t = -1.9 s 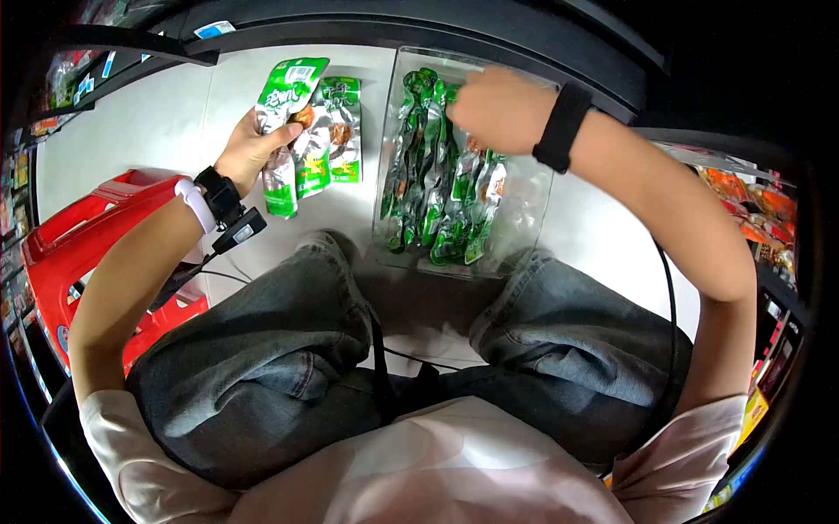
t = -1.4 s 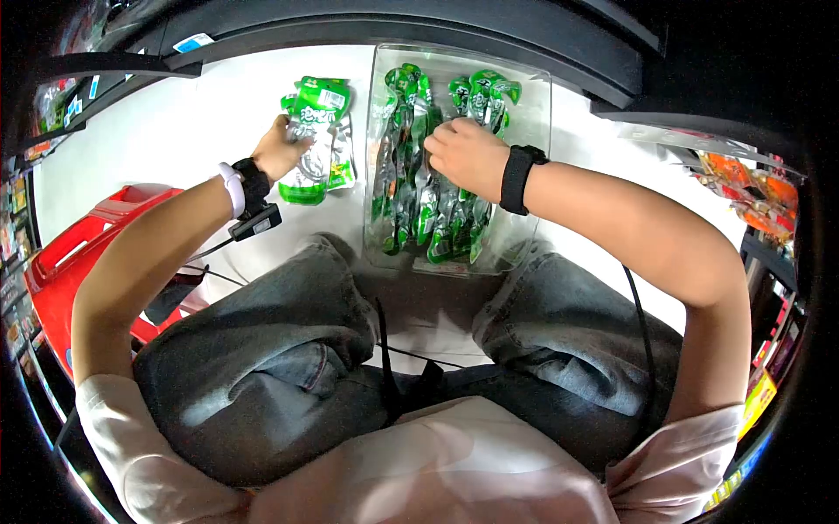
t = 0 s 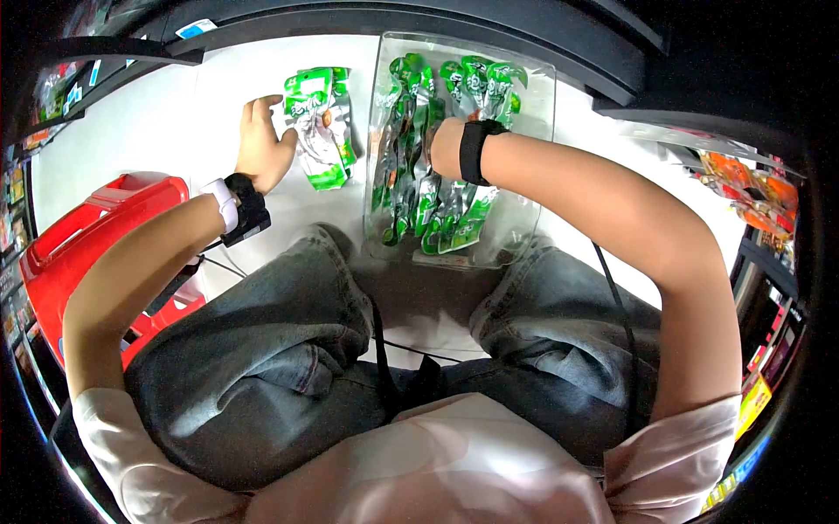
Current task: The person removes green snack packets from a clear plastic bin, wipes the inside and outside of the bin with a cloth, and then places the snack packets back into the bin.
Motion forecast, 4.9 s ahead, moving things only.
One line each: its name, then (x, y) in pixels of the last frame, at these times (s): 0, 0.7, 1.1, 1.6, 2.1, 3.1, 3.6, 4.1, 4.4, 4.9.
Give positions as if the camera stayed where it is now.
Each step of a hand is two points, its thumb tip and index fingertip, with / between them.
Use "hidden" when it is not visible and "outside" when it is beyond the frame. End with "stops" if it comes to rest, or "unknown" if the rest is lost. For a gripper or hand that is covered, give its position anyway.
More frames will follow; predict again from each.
bunch of green snack packets: (472, 157) (389, 221) (297, 167) (306, 136) (308, 120) stops
bunch of green snack packets: (404, 152) (404, 152) (404, 152) (404, 152) (404, 152) (436, 154) (446, 180) (442, 165) (441, 160) (438, 158)
left hand: (287, 128)/(276, 98) (317, 75)/(360, 90) (205, 120)/(233, 127) (275, 156)/(280, 153) (249, 147)/(245, 136) (268, 136)/(246, 117) (278, 142)/(258, 109) (278, 145)/(261, 110) (280, 149)/(269, 111) (285, 151)/(277, 115)
right hand: (455, 162)/(456, 160) (452, 154)/(459, 144) (262, 134)/(267, 128) (253, 107)/(251, 99) (415, 161)/(392, 143) (426, 175)/(394, 171) (475, 175)/(442, 169) (432, 173)/(411, 171) (420, 171)/(405, 170) (418, 175)/(418, 173)

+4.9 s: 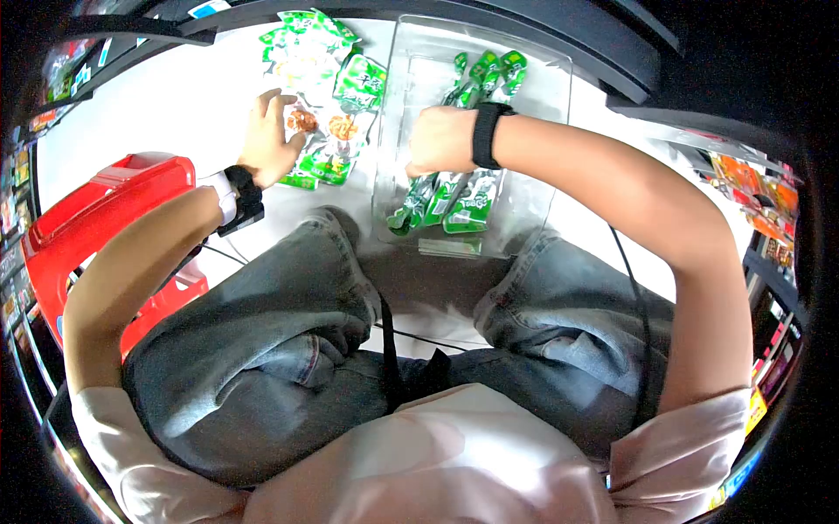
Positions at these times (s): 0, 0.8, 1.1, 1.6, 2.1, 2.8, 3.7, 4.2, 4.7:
bunch of green snack packets: (452, 144) (319, 163) (328, 148) (330, 139) stops
green snack packet: hidden (466, 181) (466, 181) (466, 181) (481, 170) (369, 148) (263, 91) (234, 77) (234, 77)
black and maroon cloth: hidden hidden (149, 236) hidden hidden hidden hidden (175, 252) (171, 253)
left hand: (297, 131)/(291, 95) (247, 127)/(249, 115) (276, 139)/(267, 121) (294, 141)/(264, 78) (305, 134)/(292, 81) (324, 114)/(343, 111) (194, 153)/(195, 152) (158, 222)/(154, 226) (150, 241)/(129, 266)
right hand: (433, 160)/(432, 159) (346, 142)/(304, 146) (332, 135)/(293, 126) (430, 117)/(445, 115) (454, 185)/(456, 186) (428, 156)/(416, 142) (514, 340)/(511, 350) (436, 251)/(436, 286) (466, 276)/(477, 264)

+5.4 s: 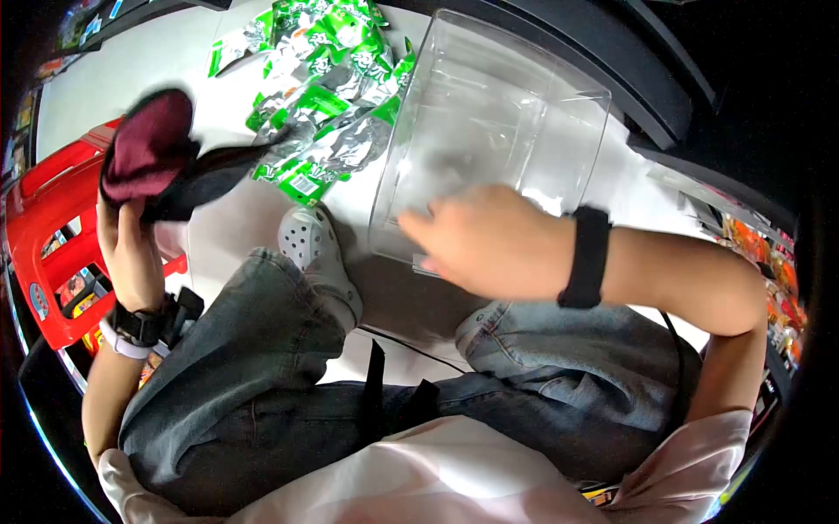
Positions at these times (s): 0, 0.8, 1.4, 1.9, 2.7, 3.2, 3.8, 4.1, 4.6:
clear plastic bin: (492, 144) (488, 160) (488, 164) (488, 164) (488, 164) (488, 164) (481, 159) (496, 161) (570, 203)
black and maroon cloth: (168, 160) (638, 220) (606, 247) (582, 244) (583, 237) (578, 253) (574, 230) (588, 243) (676, 279)
blue and white price tag: (427, 265) (427, 265) (427, 265) (450, 271) (570, 184) outside stops
left hand: (129, 196)/(123, 166) (411, 150)/(374, 142) (436, 274)/(424, 246) (427, 281)/(429, 263) (558, 200)/(550, 186) outside (407, 165)/(364, 171) (413, 159)/(382, 178) (552, 198)/(515, 181)
right hand: (446, 263)/(431, 222) (674, 234)/(651, 196) (628, 235)/(610, 237) (598, 232)/(585, 237) (594, 226)/(582, 231) (591, 242)/(578, 246) (586, 218)/(577, 221) (604, 232)/(595, 233) (684, 296)/(687, 268)

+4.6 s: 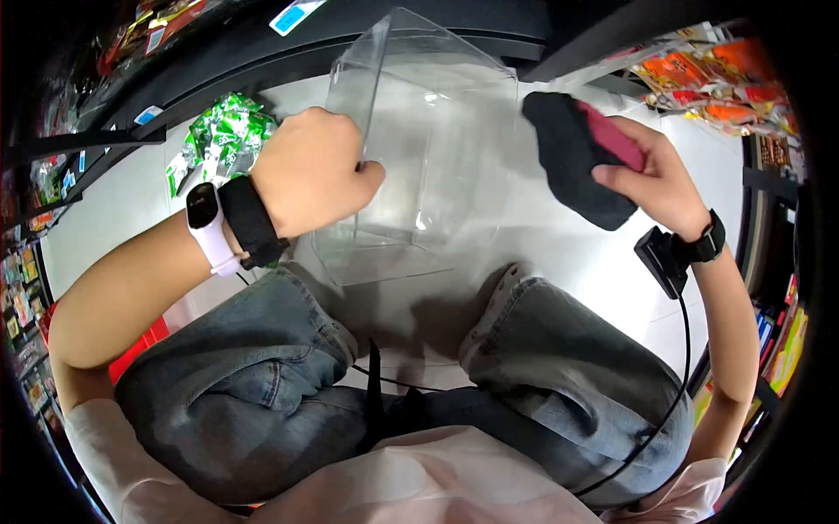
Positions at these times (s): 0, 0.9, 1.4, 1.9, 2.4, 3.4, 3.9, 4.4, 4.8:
clear plastic bin: (417, 157) (449, 167) (442, 172) (449, 175) (446, 175) (449, 184) (442, 184) stops
black and maroon cloth: (581, 157) (536, 173) (489, 132) (457, 143) (420, 258) (468, 260) (436, 259) (435, 269) (430, 271)
left hand: (362, 162)/(328, 168) (429, 222)/(371, 109) (428, 221)/(372, 108) (426, 225)/(379, 108) (428, 227)/(384, 113) (440, 219)/(387, 120) (434, 213)/(399, 109) unknown
right hand: (599, 167)/(590, 138) (545, 165)/(539, 156) (514, 142)/(493, 112) (476, 159)/(456, 135) (441, 268)/(428, 258) (474, 254)/(449, 267) (431, 249)/(400, 240) (418, 251)/(417, 252) (448, 261)/(451, 262)

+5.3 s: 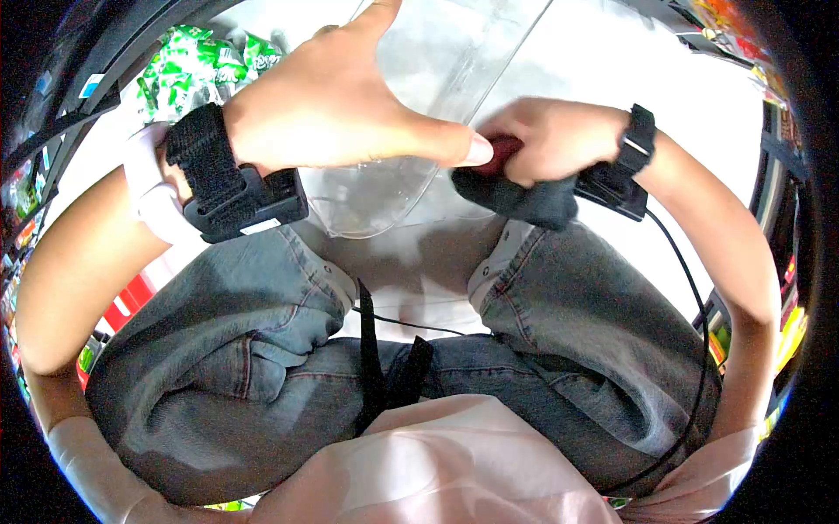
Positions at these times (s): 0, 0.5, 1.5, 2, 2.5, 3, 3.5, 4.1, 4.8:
clear plastic bin: (439, 94) (416, 76) (414, 114) (428, 127) (440, 131) (446, 112) (473, 111) (461, 105) (436, 110)
black and maroon cloth: (514, 186) (477, 181) (410, 174) (467, 81) (447, 87) (465, 104) (492, 46) (642, 191) (556, 132)
left hand: (567, 202)/outside (524, 174)/outside (517, 213)/(402, 8) (543, 230)/(413, 6) (538, 225)/(417, 6) (527, 213)/(416, 46) (547, 198)/outside (453, 143)/outside (308, 90)/(328, 55)
right hand: (514, 175)/(493, 163) (403, 176)/(389, 166) (426, 160)/(412, 159) (470, 103)/(472, 96) (449, 121)/(458, 112) (439, 144)/(429, 137) (512, 55)/(507, 49) (652, 177)/(653, 174) (595, 119)/(566, 86)

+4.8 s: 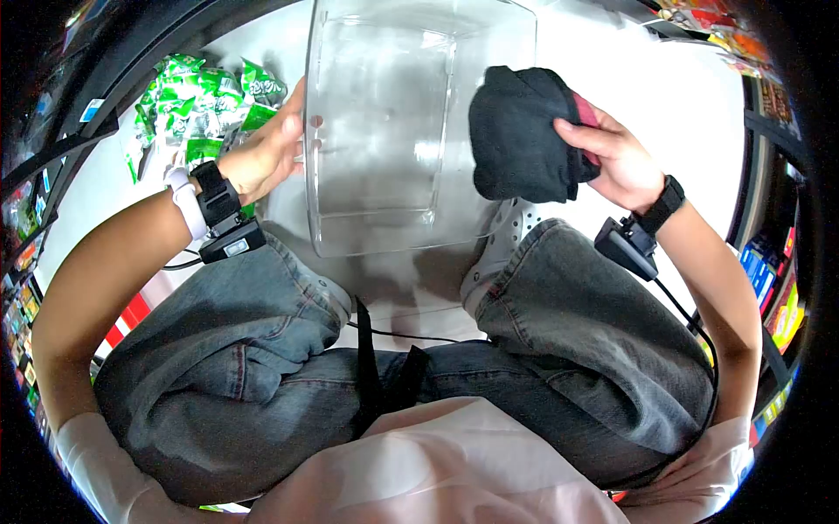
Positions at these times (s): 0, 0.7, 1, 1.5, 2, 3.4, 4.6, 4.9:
clear plastic bin: (413, 124) (388, 111) (400, 108) (397, 105) (398, 99) (399, 114) (408, 91) (409, 93)
black and maroon cloth: (528, 135) (500, 84) (511, 73) (459, 128) (398, 121) (415, 169) (309, 46) (325, 64)
left hand: (291, 114)/(311, 79) (298, 122)/(327, 101) (336, 147)/(329, 121) (276, 70)/(252, 35) (285, 59)/(284, 19) (287, 54)/(289, 18) (292, 67)/(278, 51) (284, 20)/(292, 28)
right hand: (564, 118)/(536, 90) (519, 65)/(494, 37) (527, 54)/(508, 27) (458, 98)/(450, 71) (396, 181)/(371, 131) (412, 237)/(398, 219) (317, 106)/(287, 67) (327, 87)/(313, 84)

